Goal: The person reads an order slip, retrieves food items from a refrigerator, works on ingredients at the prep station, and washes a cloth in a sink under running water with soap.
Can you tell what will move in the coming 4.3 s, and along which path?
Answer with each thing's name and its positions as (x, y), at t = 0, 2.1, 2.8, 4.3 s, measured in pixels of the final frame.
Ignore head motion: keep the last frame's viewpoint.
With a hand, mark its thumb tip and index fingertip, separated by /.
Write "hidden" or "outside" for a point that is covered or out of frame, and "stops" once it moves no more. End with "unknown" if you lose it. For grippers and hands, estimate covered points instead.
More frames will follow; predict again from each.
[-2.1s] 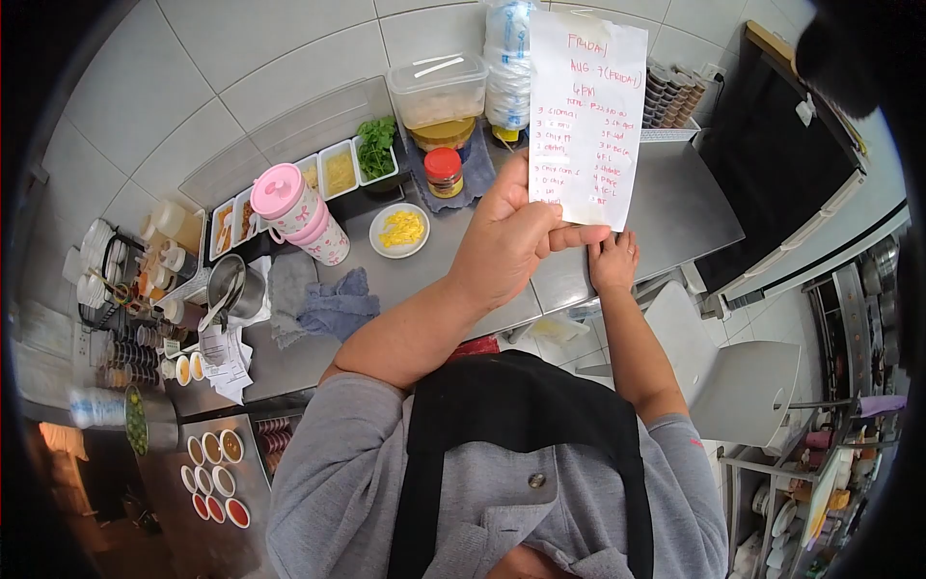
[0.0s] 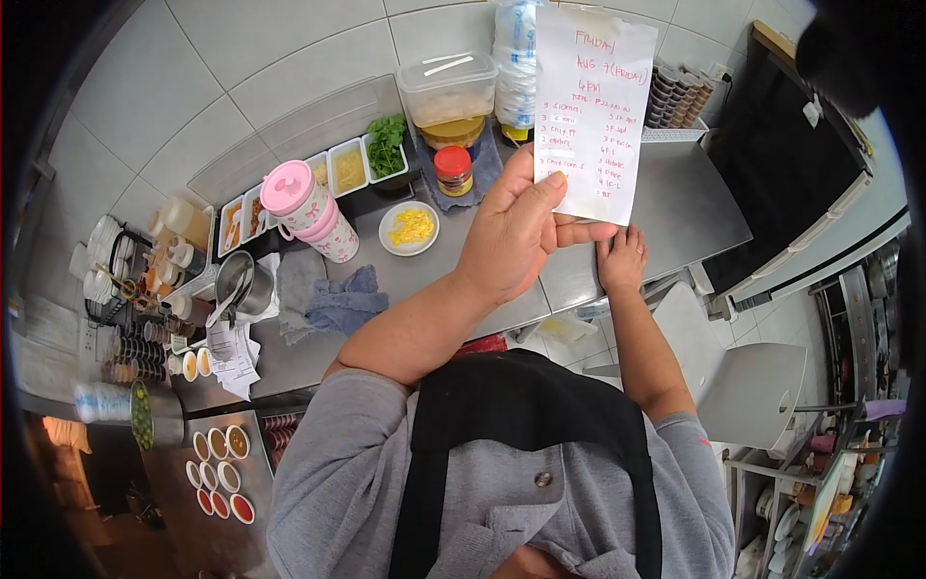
left hand: (560, 170)/(580, 137) (565, 206)/(580, 150) (566, 210)/(580, 147) (568, 187)/(584, 149)

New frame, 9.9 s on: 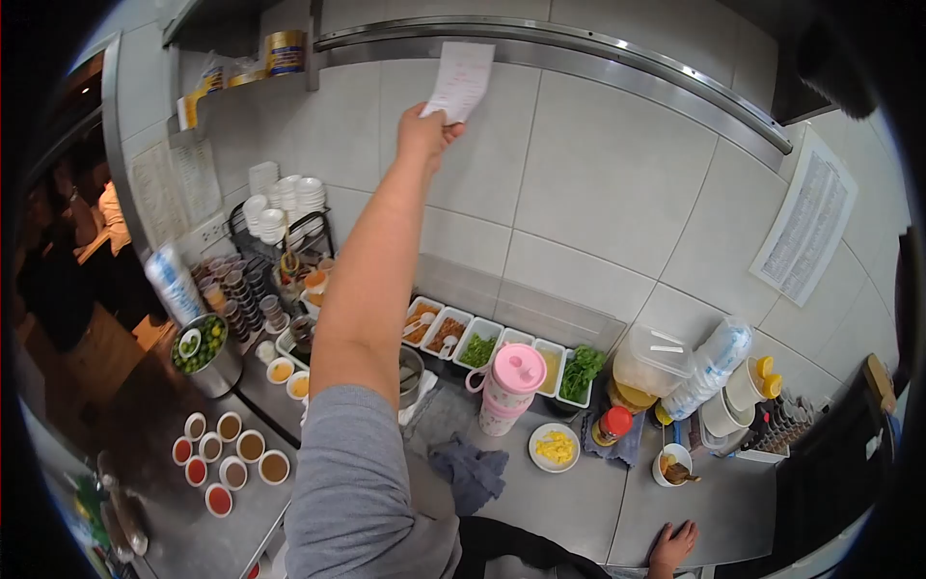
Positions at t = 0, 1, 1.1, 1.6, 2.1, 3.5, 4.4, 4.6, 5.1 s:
white handwritten order slip: (462, 81) (509, 68) hidden hidden hidden hidden hidden hidden hidden
left hand: (450, 109)/(438, 99) (541, 95)/(521, 85) (696, 202)/(686, 175) unknown
right hand: (670, 524)/(692, 520) (680, 531)/(703, 528) (675, 543)/(695, 542) unknown

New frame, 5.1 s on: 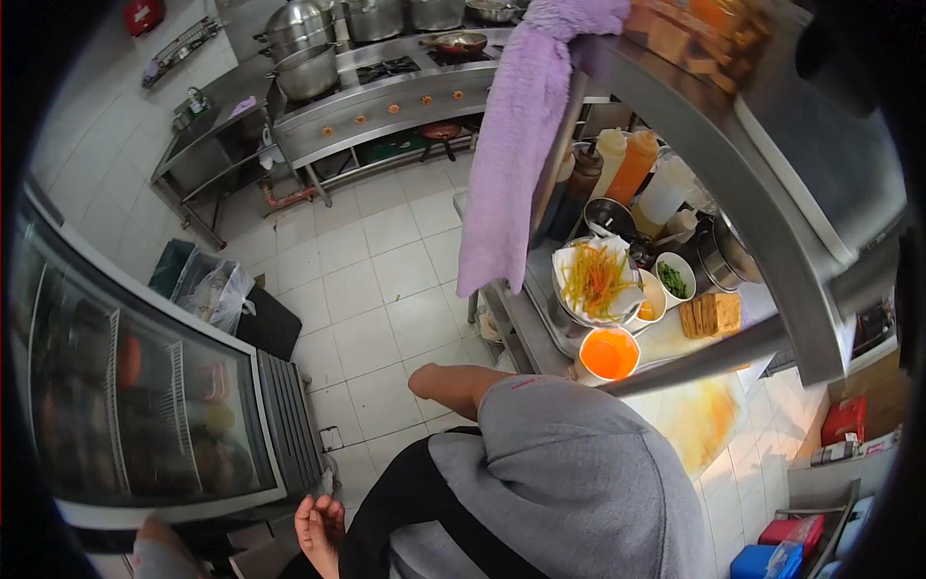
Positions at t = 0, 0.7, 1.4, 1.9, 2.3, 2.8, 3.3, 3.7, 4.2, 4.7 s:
left hand: (308, 510)/(306, 495) (261, 278)/(267, 275) (318, 149)/(324, 150) (383, 97)/(388, 99) (427, 69)/(432, 70) (492, 69)/(497, 71) (554, 80)/(557, 83) (577, 77)/(579, 83) (575, 77)/(571, 78) (560, 87)/(557, 89)
right hand: (429, 391)/(425, 389) (411, 287)/(409, 289) (413, 189)/(412, 192) (461, 178)/(462, 181) (497, 197)/(501, 203) (508, 184)/(510, 189) (527, 202)/(527, 207) (523, 194)/(522, 200) (537, 163)/(535, 170) (475, 174)/(473, 179)

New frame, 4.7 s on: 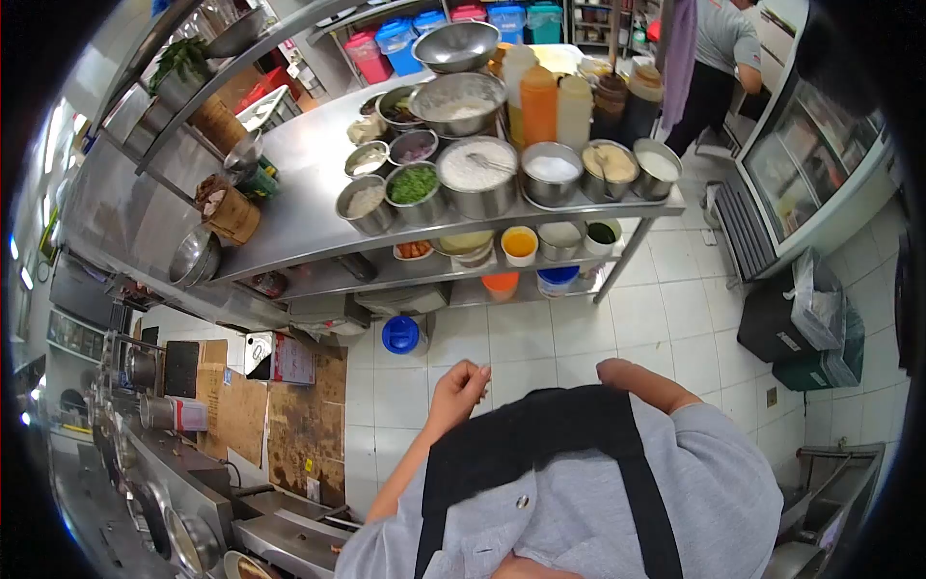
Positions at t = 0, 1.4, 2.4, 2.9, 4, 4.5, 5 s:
glass refrigerator door: (813, 152) (813, 152) (834, 109) (815, 103) (778, 86) (765, 73) (763, 74)
left hand: (485, 364)/(482, 379) (783, 231)/(778, 233) unknown
right hand: (602, 380)/(604, 377) (754, 344)/(752, 344) (789, 285)/(787, 288) (772, 248)/(771, 251) (749, 211)/(746, 214) (770, 248)/(768, 249) (767, 220)/(766, 225)

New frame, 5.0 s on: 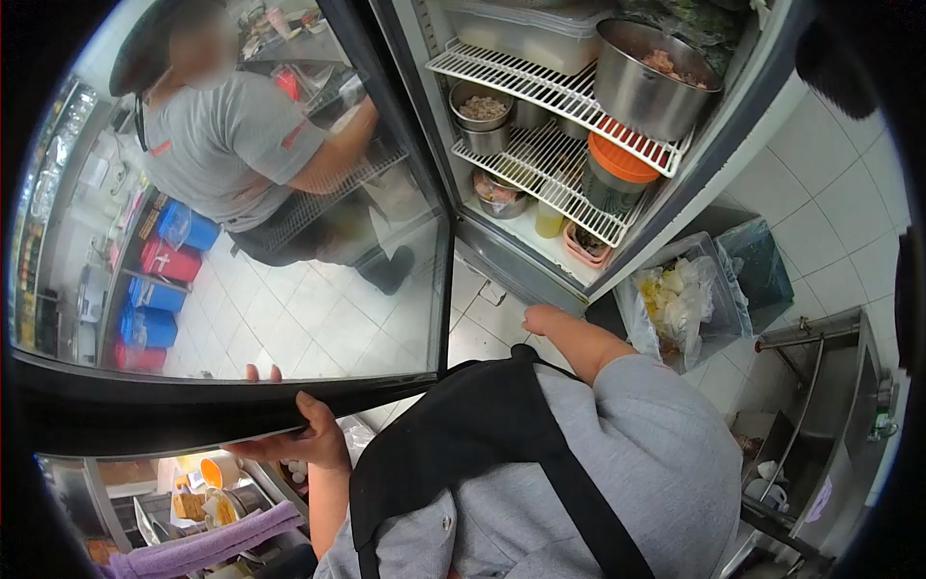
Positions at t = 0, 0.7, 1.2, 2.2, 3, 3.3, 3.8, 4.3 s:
glass refrigerator door: (275, 224) (286, 232) (285, 229) (280, 249) (292, 289) (304, 291) stops
steel bowl of yellow food: hidden hidden hidden hidden hidden (475, 217) (459, 297) (472, 310)
left hand: (290, 393)/(219, 438) (316, 392)/(250, 440) (317, 393)/(246, 437) (297, 389)/(236, 433) (351, 390)/(322, 405) (432, 345)/(422, 345) (452, 320)/(448, 311) (460, 332)/(457, 323)
right hand: (527, 323)/(531, 319) (549, 326)/(546, 324) (560, 332)/(562, 331) (522, 278)/(524, 285) (509, 183)/(501, 188) (490, 232)/(487, 239) (472, 247)/(481, 250) (474, 166)/(480, 151)

